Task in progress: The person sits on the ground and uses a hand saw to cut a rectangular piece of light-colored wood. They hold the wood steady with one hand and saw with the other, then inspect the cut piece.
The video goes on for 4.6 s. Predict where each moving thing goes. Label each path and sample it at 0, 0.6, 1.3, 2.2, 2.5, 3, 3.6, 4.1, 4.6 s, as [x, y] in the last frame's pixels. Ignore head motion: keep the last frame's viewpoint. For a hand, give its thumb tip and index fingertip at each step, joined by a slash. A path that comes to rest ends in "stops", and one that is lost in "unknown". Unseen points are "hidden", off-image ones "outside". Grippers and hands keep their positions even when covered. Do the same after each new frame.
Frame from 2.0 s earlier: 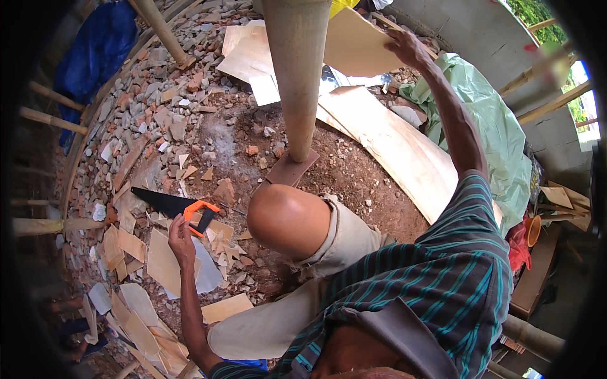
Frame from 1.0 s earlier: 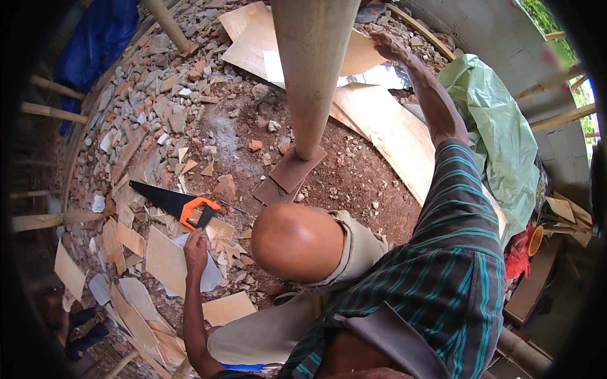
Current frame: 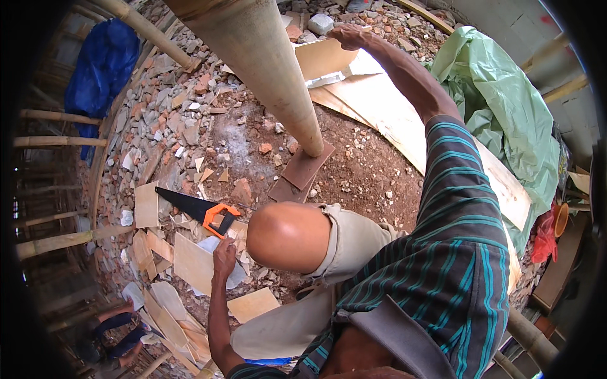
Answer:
plywood piece with clipped corners: [322, 58] [324, 62] [332, 55] [391, 147] [301, 167] [264, 216] [264, 219] [266, 231] [268, 230]
corrugated metal strip: [327, 79] [327, 79] [327, 79] [327, 79] [327, 79] [327, 79] [327, 79] [327, 79] [316, 73]
left hand: [234, 247]/[234, 240] [236, 252]/[235, 248] [235, 247]/[235, 241] [245, 241]/[243, 235] [261, 237]/[252, 221] [228, 231]/[228, 219] [222, 231]/[226, 220] [226, 239]/[222, 230] [234, 236]/[234, 228]
right hand: [342, 42]/[329, 38] [343, 44]/[334, 42] [362, 40]/[351, 37] [405, 170]/[401, 170] [364, 169]/[360, 172] [324, 174]/[321, 180] [313, 174]/[313, 180] [329, 171]/[330, 178] [329, 81]/[331, 74]

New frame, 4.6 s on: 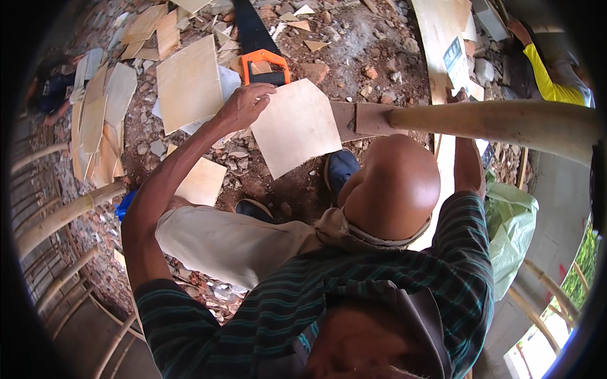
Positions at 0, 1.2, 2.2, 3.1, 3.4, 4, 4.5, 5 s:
plywood piece with clipped corners: [296, 127] [296, 127] [296, 124] [310, 127] [306, 129] [306, 129] [302, 131] [314, 106]
corrugated metal strip: [465, 95] [385, 52] [365, 61] [365, 61] [368, 58] [319, 41] [257, 5] [196, 45]
left hand: [267, 99]/[273, 91] [277, 117]/[272, 113] [265, 117]/[270, 117] [284, 102]/[287, 102] [281, 105]/[279, 82] [273, 43]/[266, 37] [192, 18]/[189, 16] [128, 90]/[128, 90]
right hand: [448, 100]/[455, 99] [453, 44]/[434, 29] [399, 134]/[393, 133] [395, 83]/[386, 82] [392, 83]/[388, 81] [356, 59]/[348, 59] [348, 112]/[358, 100] [357, 68]/[353, 65]

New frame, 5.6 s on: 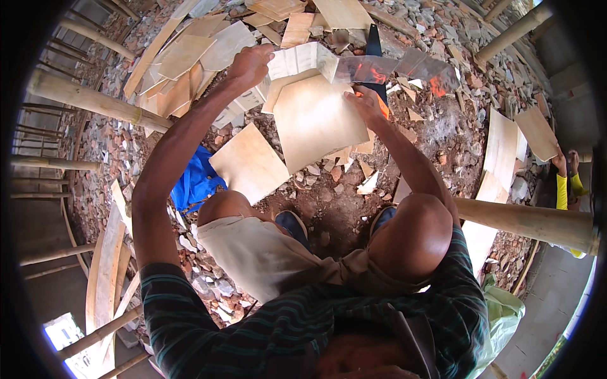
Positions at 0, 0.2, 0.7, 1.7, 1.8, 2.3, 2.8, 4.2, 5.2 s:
left hand: [272, 56]/[269, 57] [276, 64]/[276, 60] [277, 66]/[277, 65] [282, 62]/[280, 63] [281, 62]/[280, 63] [284, 62]/[285, 62] stops
right hand: [349, 94]/[348, 92] [356, 106]/[362, 93] [375, 68]/[368, 57] [378, 62]/[367, 58] stops

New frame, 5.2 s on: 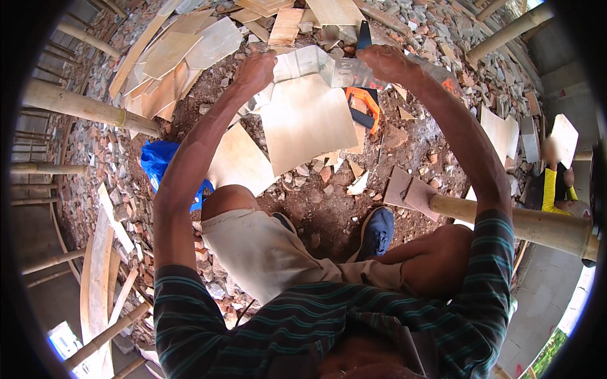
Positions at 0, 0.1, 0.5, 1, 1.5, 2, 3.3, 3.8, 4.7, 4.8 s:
left hand: [276, 62]/[272, 60] [278, 62]/[273, 59] [282, 60]/[273, 60] [282, 60]/[273, 60] [283, 59]/[275, 59] [284, 58]/[275, 59] [260, 90]/[266, 51] stops
right hand: [369, 60]/[360, 57] [370, 60]/[361, 57] [369, 62]/[364, 57] [350, 68]/[352, 50] [345, 67]/[351, 60] [344, 66]/[349, 56] [343, 70]/[348, 64] [343, 69]/[348, 60] [344, 72]/[332, 44] [344, 80]/[329, 58]

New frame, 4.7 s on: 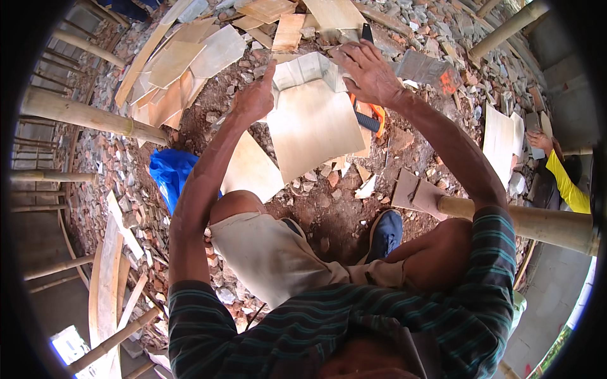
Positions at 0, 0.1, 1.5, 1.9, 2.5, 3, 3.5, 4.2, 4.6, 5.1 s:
long thin nail: hidden hidden hidden hidden [390, 131] [376, 97] [330, 82] hidden hidden [294, 90]
right hand: [347, 77]/[334, 50] [348, 85]/[332, 63] [382, 140]/[379, 139] [385, 148]/[393, 151] [390, 144]/[391, 139] [383, 103]/[374, 97] [339, 96]/[330, 84] [333, 97]/[334, 97] [346, 105]/[347, 104] [301, 94]/[294, 89]

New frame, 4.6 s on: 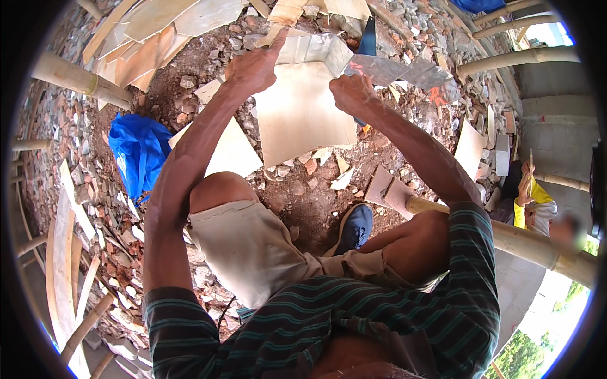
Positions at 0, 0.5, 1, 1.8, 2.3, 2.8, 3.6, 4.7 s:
long thin nail: hidden [289, 66] [277, 66] [271, 85] [276, 67] [262, 103] hidden hidden
left hand: [263, 68]/[282, 30] [260, 66]/[280, 29] [257, 63]/[280, 31] [258, 68]/[277, 30] [260, 66]/[277, 31] [258, 69]/[276, 29] [260, 71]/[278, 30] [260, 56]/[278, 16]
right hand: [342, 94]/[342, 93] [296, 72]/[289, 66] [281, 72]/[278, 71] [275, 94]/[269, 92] [282, 74]/[277, 72] [275, 107]/[265, 106] [325, 83]/[324, 80] [404, 140]/[400, 133]

